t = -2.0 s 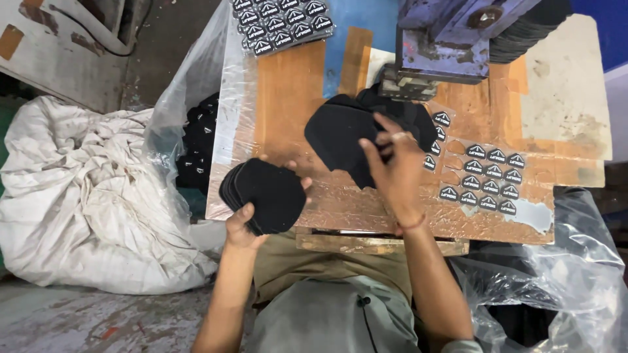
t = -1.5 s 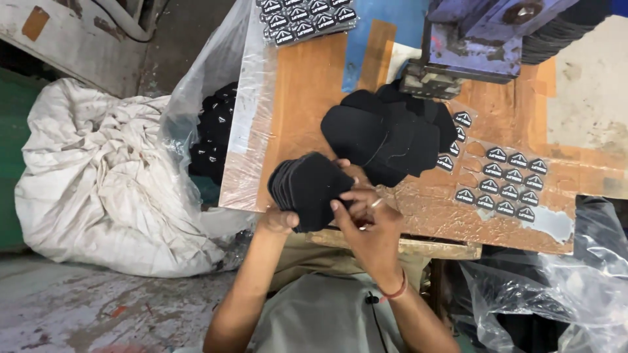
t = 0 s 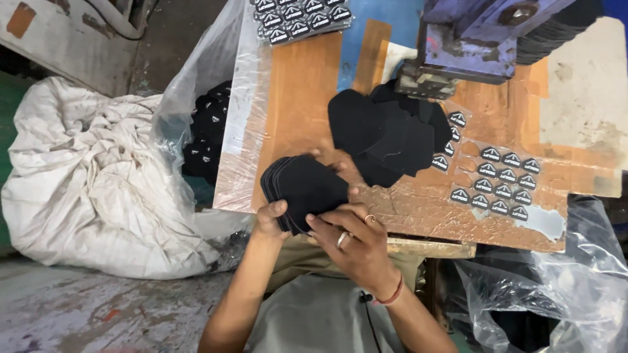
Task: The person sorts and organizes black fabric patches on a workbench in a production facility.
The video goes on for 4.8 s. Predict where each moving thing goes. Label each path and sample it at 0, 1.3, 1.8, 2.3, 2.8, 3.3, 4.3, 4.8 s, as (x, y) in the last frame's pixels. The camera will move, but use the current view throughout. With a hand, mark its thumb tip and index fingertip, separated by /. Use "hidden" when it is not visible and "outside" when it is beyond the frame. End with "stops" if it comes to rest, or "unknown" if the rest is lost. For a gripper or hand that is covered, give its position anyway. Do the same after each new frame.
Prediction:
stack of black fabric patches: (304, 192) (324, 200) (428, 243) (559, 88) (570, 79) stops
stack of black fabric patches: hidden hidden hidden hidden hidden (358, 173) (315, 203) (303, 193)
left hand: (284, 205)/(319, 152) (298, 211)/(330, 181) (391, 250)/(422, 225) (357, 199)/(346, 163) (372, 153)/(369, 107) (350, 179)/(339, 127) (297, 190)/(332, 169) (311, 188)/(315, 160)
right hand: (315, 232)/(311, 216) (355, 212)/(364, 184) (425, 251)/(448, 194) (573, 76)/(574, 80) (448, 177)/(456, 159) (382, 204)/(388, 189) (379, 202)/(386, 171) (377, 199)/(384, 190)

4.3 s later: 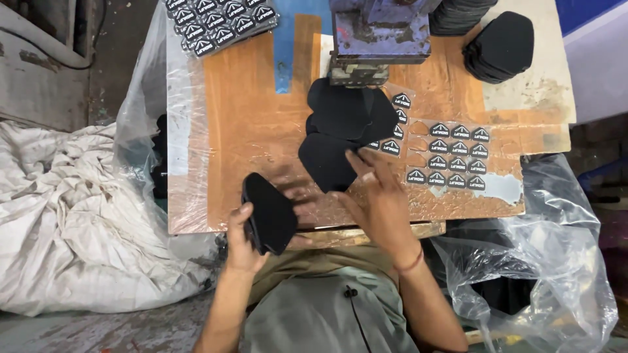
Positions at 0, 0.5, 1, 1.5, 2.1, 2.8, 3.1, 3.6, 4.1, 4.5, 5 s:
stack of black fabric patches: (269, 214) (261, 203) (272, 207) (287, 200) (277, 203) (268, 200) (282, 199) (281, 193) (301, 205) (383, 216) (502, 41)
black fabric patch: hidden hidden hidden hidden hidden (370, 115) (370, 115) (354, 161) hidden hidden hidden
left hand: (246, 205)/(282, 176) (266, 198)/(270, 168) (272, 207)/(280, 176) (274, 197)/(292, 185) (275, 211)/(279, 176) (287, 219)/(273, 165) (293, 218)/(303, 181) (260, 208)/(292, 163) (301, 234)/(318, 179) (368, 224)/(392, 211) (384, 200)/(379, 171)
right hand: (336, 200)/(336, 168) (336, 196)/(342, 186) (340, 138)/(342, 116) (310, 240)/(303, 218) (380, 165)/(387, 160) (357, 160)/(358, 144) (362, 164)/(358, 154) (377, 167)/(394, 145) (324, 219)/(337, 217) (404, 219)/(408, 177) (516, 25)/(535, 24)

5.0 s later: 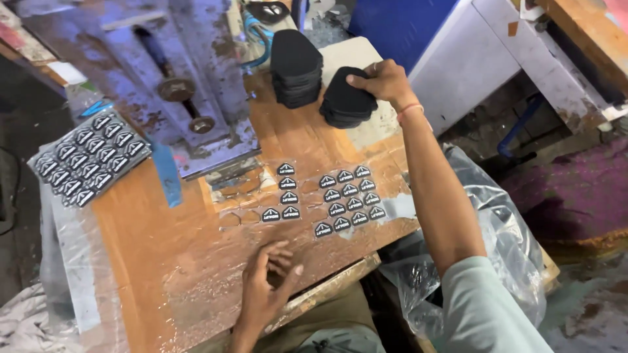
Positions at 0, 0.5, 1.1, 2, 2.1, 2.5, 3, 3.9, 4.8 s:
loose bundle of black fabric patches: hidden hidden hidden hidden hidden hidden (423, 282) (242, 235) (209, 233)
clear plastic bag of black fabric: (471, 245) (471, 250) (463, 262) (479, 260) (478, 263) (479, 261) (483, 260) (444, 257) (444, 257)
left hand: (299, 267)/(285, 242) (451, 327)/(448, 256) (424, 270)/(432, 250) (417, 286)/(436, 270) (416, 283)/(434, 269) (411, 286)/(427, 272) (415, 247)/(433, 229) (211, 254)/(205, 216) (245, 259)/(175, 215)
right hand: (350, 82)/(368, 74) (479, 318)/(474, 313) (397, 289)/(439, 276) (387, 271)/(405, 254) (386, 277)/(397, 260) (384, 271)/(396, 254) (419, 297)/(426, 274) (256, 250)/(261, 205) (250, 259)/(255, 217)

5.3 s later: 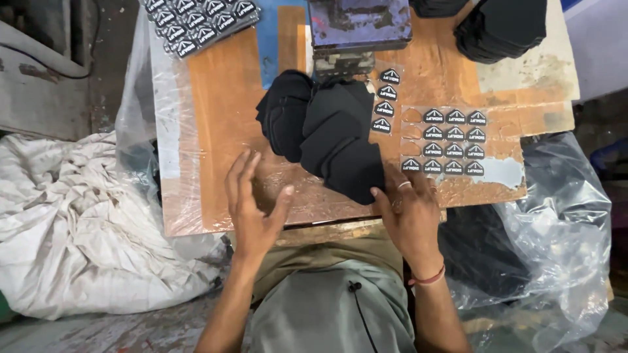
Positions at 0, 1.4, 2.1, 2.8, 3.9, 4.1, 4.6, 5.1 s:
stack of black fabric patches: hidden (285, 217) (278, 220) (261, 218) (292, 206) (296, 196) (286, 209) (276, 216)
left hand: (291, 188)/(258, 155) (298, 242)/(279, 176) (308, 250)/(259, 175) (257, 243)/(275, 178) (304, 227)/(286, 162) (302, 211)/(290, 155) (284, 228)/(286, 168) (280, 233)/(281, 177)
right hand: (374, 191)/(387, 172) (364, 214)/(365, 201) (369, 193)/(387, 163) (341, 168)/(362, 144) (397, 185)/(416, 156) (379, 188)/(391, 157) (316, 266)/(316, 232) (378, 158)/(380, 139)

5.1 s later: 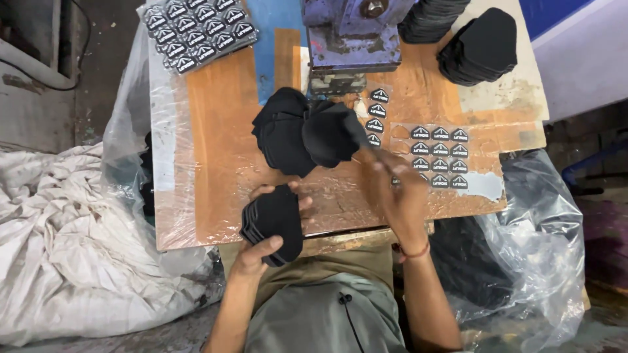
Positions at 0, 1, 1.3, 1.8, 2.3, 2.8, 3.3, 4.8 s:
stack of black fabric patches: (273, 224) (257, 209) (269, 225) (301, 248) (230, 236) (274, 256) (239, 239) (276, 234)
left hand: (278, 240)/(278, 186) (278, 224)/(265, 174) (295, 242)/(282, 191) (331, 277)/(309, 217) (226, 258)/(232, 190) (263, 280)/(283, 211) (236, 261)/(241, 194) (298, 270)/(271, 201)
right hand: (371, 168)/(373, 150) (339, 163)/(332, 145) (336, 186)/(342, 175) (324, 221)/(318, 198) (353, 216)/(353, 201) (312, 170)/(337, 130) (346, 208)/(346, 201) (311, 226)/(299, 207)

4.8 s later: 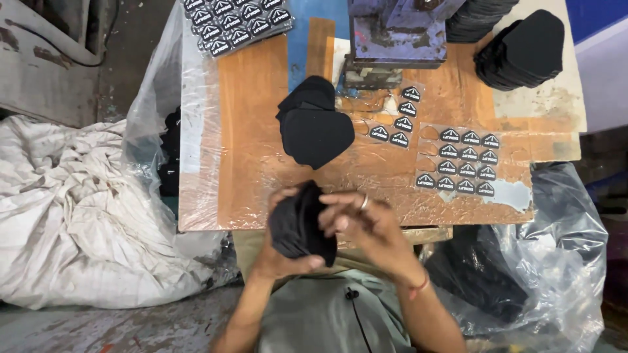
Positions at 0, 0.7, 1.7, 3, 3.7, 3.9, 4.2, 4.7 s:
stack of black fabric patches: (302, 226) (265, 214) (351, 222) (589, 51) (553, 28) stops
black fabric patch: hidden hidden (320, 132) (320, 132) (322, 134) (327, 147) (327, 158) (297, 231)
left hand: (318, 263)/(296, 193) (253, 249)/(281, 175) (339, 260)/(362, 158) (347, 161)/(311, 105) (317, 154)/(292, 108) (323, 167)/(302, 128) (314, 176)/(297, 154) (281, 231)/(313, 216)
right hand: (336, 221)/(325, 202) (348, 167)/(355, 158) (357, 246)/(361, 187) (625, 53)/(597, 57) (482, 137)/(478, 132) (349, 170)/(366, 145) (347, 168)/(360, 141) (326, 242)/(312, 210)

